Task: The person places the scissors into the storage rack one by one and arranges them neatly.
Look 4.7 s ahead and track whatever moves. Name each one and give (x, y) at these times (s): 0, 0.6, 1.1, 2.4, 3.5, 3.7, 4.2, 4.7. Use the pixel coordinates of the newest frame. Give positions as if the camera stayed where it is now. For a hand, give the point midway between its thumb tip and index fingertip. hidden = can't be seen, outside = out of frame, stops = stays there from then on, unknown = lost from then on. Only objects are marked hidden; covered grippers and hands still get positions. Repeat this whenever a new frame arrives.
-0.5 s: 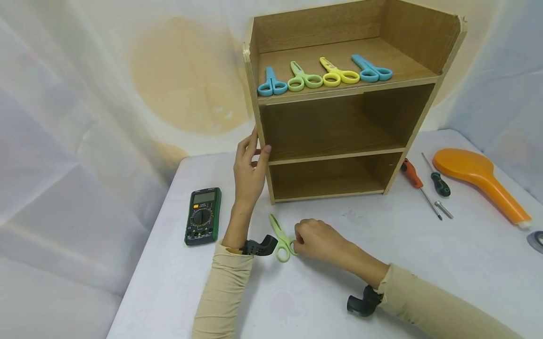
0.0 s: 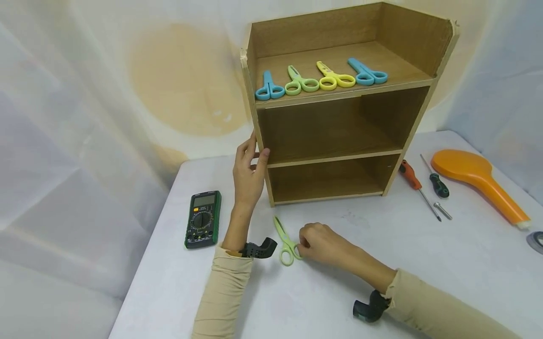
light green scissors: (287, 243) (302, 240) (320, 233) (363, 209) (400, 156) (403, 150) (411, 122) (416, 92)
right hand: (304, 249) (320, 248) (338, 242) (381, 222) (424, 174) (427, 167) (437, 135) (447, 104)

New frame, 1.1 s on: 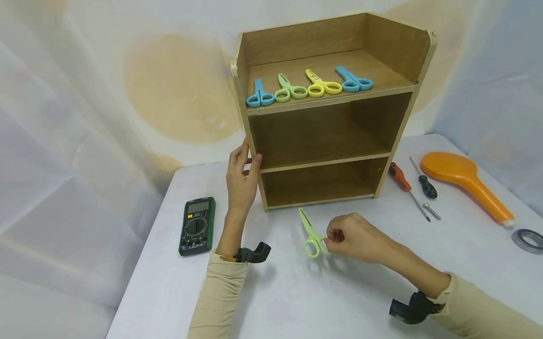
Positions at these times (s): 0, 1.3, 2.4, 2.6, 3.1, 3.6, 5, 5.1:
light green scissors: (312, 235) (352, 210) (384, 158) (387, 153) (394, 126) (398, 98) (379, 82) (377, 81)
right hand: (330, 244) (370, 223) (408, 176) (411, 169) (419, 138) (427, 109) (398, 98) (397, 97)

